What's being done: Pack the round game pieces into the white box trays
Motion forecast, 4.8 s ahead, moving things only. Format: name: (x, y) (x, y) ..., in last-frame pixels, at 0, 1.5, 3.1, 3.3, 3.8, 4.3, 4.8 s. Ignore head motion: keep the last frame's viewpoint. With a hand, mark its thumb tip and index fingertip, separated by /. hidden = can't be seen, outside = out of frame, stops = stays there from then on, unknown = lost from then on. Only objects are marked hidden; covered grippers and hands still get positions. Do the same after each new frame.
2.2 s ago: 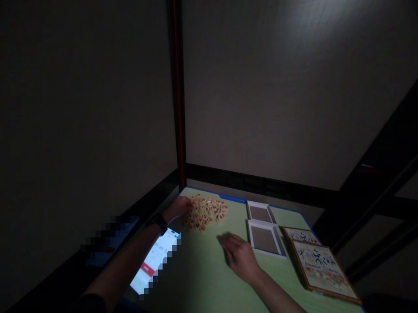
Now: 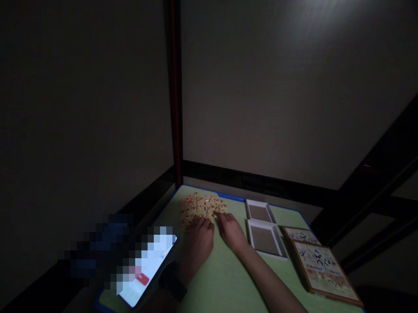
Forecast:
left hand: (208, 231)/(213, 229) (223, 249)/(227, 252) (231, 260)/(229, 256) (230, 255)/(228, 251) stops
right hand: (220, 221)/(214, 214) (222, 215)/(214, 211) (212, 212)/(206, 211) (214, 212)/(207, 209) (218, 216)/(212, 217) (211, 210)/(206, 212) (206, 211)/(201, 211)

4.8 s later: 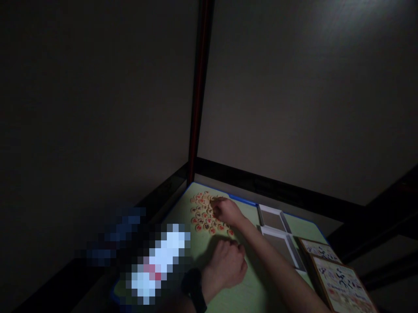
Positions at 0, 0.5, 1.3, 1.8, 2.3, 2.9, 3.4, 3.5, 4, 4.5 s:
right hand: (218, 211)/(213, 211) (211, 214)/(205, 213) (214, 210)/(206, 210) (217, 209)/(211, 212) (216, 207)/(213, 206) (214, 209)/(211, 207) (217, 206)/(211, 206) (217, 206)/(211, 207) (219, 207)/(213, 206) (227, 202)/(223, 207)

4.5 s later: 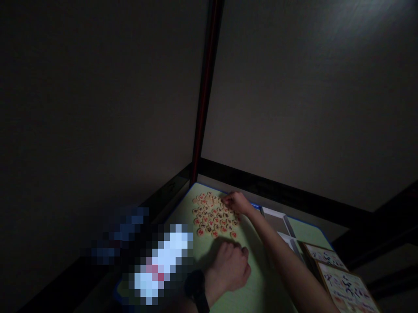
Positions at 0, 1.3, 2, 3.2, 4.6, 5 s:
round wooden game piece: (224, 200) (231, 212) (239, 220) (233, 220) hidden hidden
left hand: (247, 265)/(242, 259) (232, 224)/(231, 212) (199, 211)/(200, 214) (202, 231)/(202, 224) (259, 287)/(259, 285) (258, 287)/(259, 286)
right hand: (230, 204)/(226, 208) (230, 212)/(226, 209) (239, 231)/(241, 227) (236, 237)/(237, 234) (243, 215)/(240, 217) (248, 217)/(242, 219)

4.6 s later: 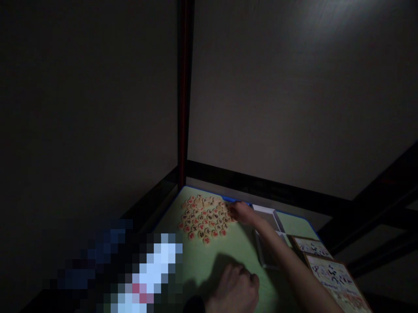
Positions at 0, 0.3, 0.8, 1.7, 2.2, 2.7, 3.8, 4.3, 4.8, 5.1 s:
round wooden game piece: hidden hidden hidden hidden hidden (218, 198) hidden (221, 202) (222, 204) (225, 205)
right hand: (234, 215)/(231, 218) (239, 217)/(233, 219) (244, 228)/(237, 229) (221, 205)/(219, 205) (237, 205)/(233, 207) (222, 204)/(217, 204) unknown

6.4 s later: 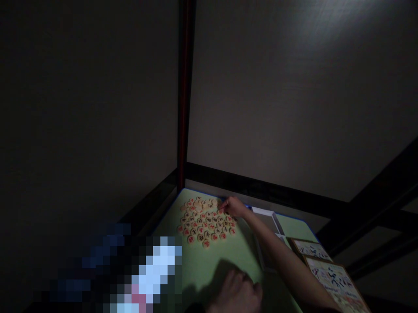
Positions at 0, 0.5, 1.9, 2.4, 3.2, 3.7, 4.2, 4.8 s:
left hand: (251, 297)/(253, 295) (249, 293)/(250, 294) (252, 294)/(253, 296) (253, 296)/(256, 294) (182, 209)/(185, 210) (203, 202)/(204, 204) (207, 203)/(209, 204) (211, 196)/(215, 195)

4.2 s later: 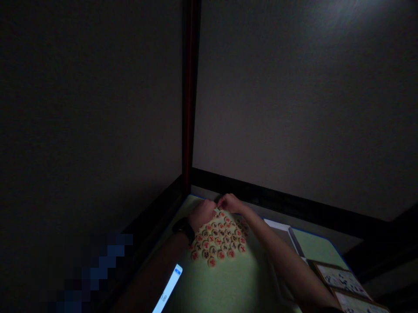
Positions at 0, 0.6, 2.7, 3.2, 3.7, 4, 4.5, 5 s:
left hand: (214, 213)/(215, 214) (218, 205)/(222, 204) (211, 207)/(214, 207) (211, 209)/(213, 212) (205, 204)/(208, 209) (197, 207)/(201, 211) (200, 209)/(203, 211) (199, 211)/(203, 210)
right hand: (224, 208)/(217, 210) (232, 213)/(224, 216) (216, 215)/(211, 213) unknown

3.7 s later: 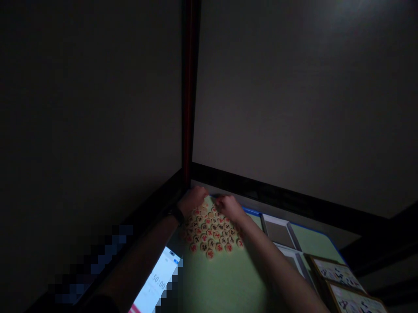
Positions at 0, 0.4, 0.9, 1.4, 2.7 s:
left hand: (205, 198)/(207, 203) (197, 201)/(200, 205) (199, 203)/(202, 205) (198, 205)/(202, 204) (198, 205)/(199, 208)
right hand: (221, 207)/(217, 210) (204, 204)/(199, 204) (211, 201)/(207, 202) unknown

